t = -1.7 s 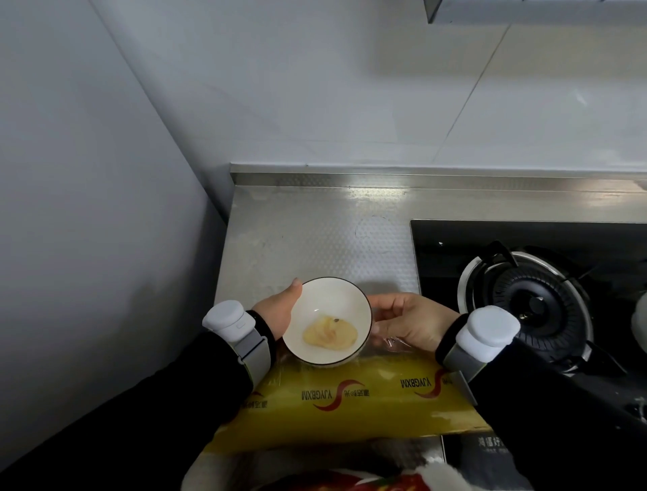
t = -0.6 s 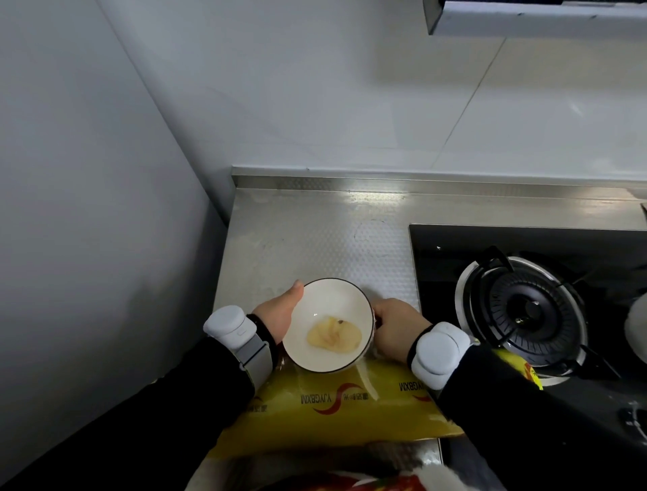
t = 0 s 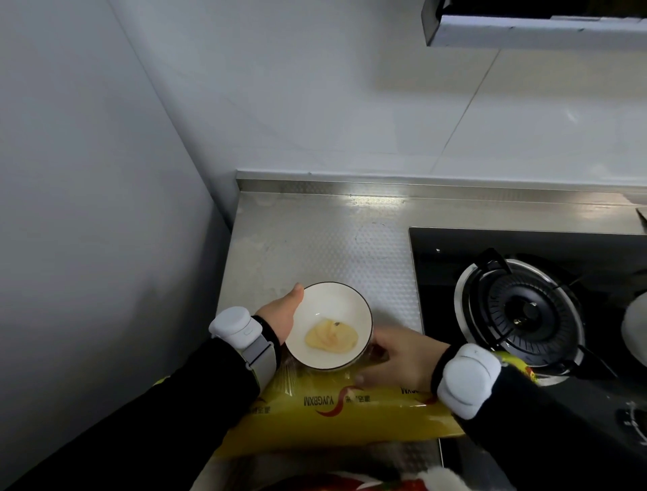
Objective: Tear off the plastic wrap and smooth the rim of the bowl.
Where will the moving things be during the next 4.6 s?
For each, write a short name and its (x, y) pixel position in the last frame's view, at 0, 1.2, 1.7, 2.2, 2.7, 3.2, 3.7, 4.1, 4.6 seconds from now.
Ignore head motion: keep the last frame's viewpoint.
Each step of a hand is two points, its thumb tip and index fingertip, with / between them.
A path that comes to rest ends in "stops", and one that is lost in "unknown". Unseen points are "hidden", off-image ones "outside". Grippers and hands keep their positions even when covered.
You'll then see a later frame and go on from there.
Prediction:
small white bowl with food slices: (329, 326) (325, 320) (324, 319) (323, 315) (320, 313) (318, 306) (317, 304) (323, 305) (333, 321)
left hand: (300, 283)/(301, 311) (294, 282)/(293, 311) (290, 282)/(289, 309) (294, 281)/(293, 309) (282, 280)/(281, 310) (281, 282)/(284, 309) (272, 282)/(277, 312) (278, 279)/(283, 305) (328, 323)/(315, 290)
right hand: (349, 378)/(339, 349) (348, 385)/(335, 349) (332, 369)/(339, 352) (347, 351)/(341, 346) (311, 381)/(338, 350) (308, 359)/(309, 330) (316, 355)/(341, 347) (342, 354)/(329, 316) (349, 278)/(350, 308)

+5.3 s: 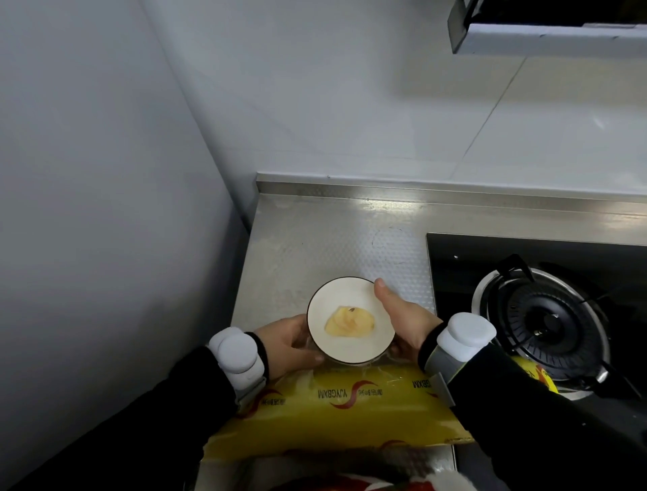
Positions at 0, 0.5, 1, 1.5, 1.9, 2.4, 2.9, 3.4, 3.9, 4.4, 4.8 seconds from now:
small white bowl with food slices: (352, 320) (358, 327) (365, 316) (362, 324) (360, 326) (368, 309) (368, 310) (367, 312) (373, 310) (371, 309) (368, 314)
left hand: (323, 355)/(334, 324) (308, 348)/(328, 333) (315, 322)/(324, 315) (323, 330)/(334, 304) (328, 308)/(348, 329) (299, 298)/(322, 294) (319, 296)/(330, 306) (326, 315)/(326, 328) (322, 327)/(346, 314) (319, 317)/(339, 318) (322, 304)/(315, 312)
right hand: (372, 278)/(365, 302) (368, 283)/(359, 321) (383, 275)/(365, 303) (374, 280)/(364, 309) (370, 282)/(360, 305) (392, 269)/(365, 294) (392, 270)/(365, 294) (388, 272)/(363, 293) stops

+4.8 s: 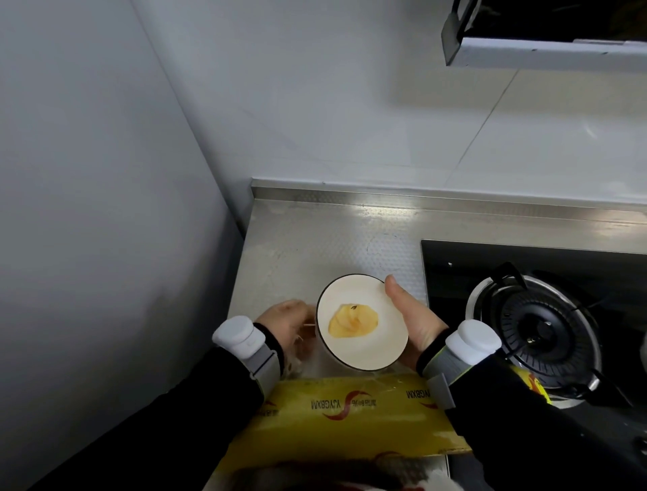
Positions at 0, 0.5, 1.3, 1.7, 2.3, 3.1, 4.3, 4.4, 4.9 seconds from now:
small white bowl with food slices: (362, 322) (360, 330) (360, 324) (361, 321) (357, 329) (358, 315) (357, 306) (369, 298) (365, 299)
left hand: (316, 311)/(309, 319) (309, 332)/(322, 319) (317, 326)/(325, 327) (317, 316)/(328, 315) (309, 323)/(316, 324) (322, 312)/(343, 325) (316, 312)/(322, 305) (310, 330)/(326, 315) (308, 261)/(324, 268)

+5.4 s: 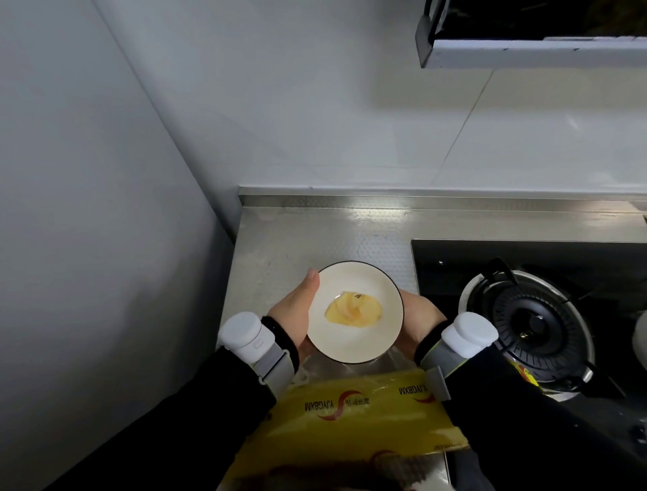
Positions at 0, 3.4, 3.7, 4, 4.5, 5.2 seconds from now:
small white bowl with food slices: (355, 312) hidden (343, 310) (342, 315) (334, 324) (337, 321)
yellow roll of plastic wrap: (347, 418) (347, 418) (347, 418) (347, 418) (347, 418) (361, 411)

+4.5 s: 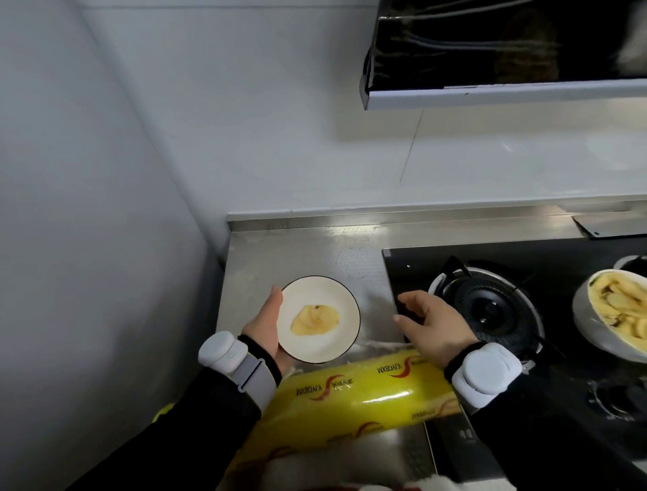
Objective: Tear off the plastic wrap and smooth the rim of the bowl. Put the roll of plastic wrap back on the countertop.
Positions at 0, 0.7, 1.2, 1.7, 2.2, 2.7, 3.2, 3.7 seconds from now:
small white bowl with food slices: (317, 320) (320, 314) (311, 311) (265, 248) (253, 245) (248, 256) (244, 257) (252, 267)
yellow roll of plastic wrap: (329, 405) (348, 397) (356, 392) (392, 293) (320, 162) (283, 145) (253, 108) (243, 96)
left hand: (277, 289)/(298, 299) (276, 282)/(301, 289) (262, 276)/(294, 282) (199, 213)/(251, 213) (190, 215)/(236, 215) (192, 229)/(229, 225) (190, 232)/(226, 231) (198, 245)/(236, 245)
right hand: (393, 317)/(395, 298) (435, 335)/(468, 324) (449, 301)/(454, 311) (439, 34)/(448, 32) outside outside outside (229, 1)/outside

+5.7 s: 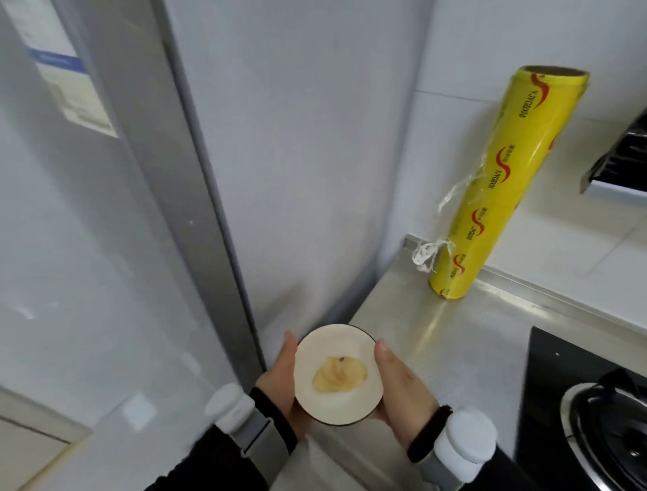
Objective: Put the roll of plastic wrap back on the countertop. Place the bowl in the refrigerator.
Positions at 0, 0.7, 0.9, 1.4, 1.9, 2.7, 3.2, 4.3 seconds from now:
small white bowl with food slices: (339, 375) (60, 439) (41, 389) (36, 302) outside outside outside outside
grey refrigerator door: (96, 233) (96, 233) (96, 233) (96, 233) (96, 233) (159, 153) (145, 172) outside
left hand: (289, 331)/(324, 348) outside/(55, 407) outside/(23, 370) outside/(28, 285) outside/(5, 223) outside outside outside
right hand: (378, 342)/(346, 350) (93, 379)/(75, 423) (79, 337)/(55, 365) (73, 262)/(48, 290) (14, 189)/outside (64, 193)/(88, 186) (32, 196)/(60, 199) outside

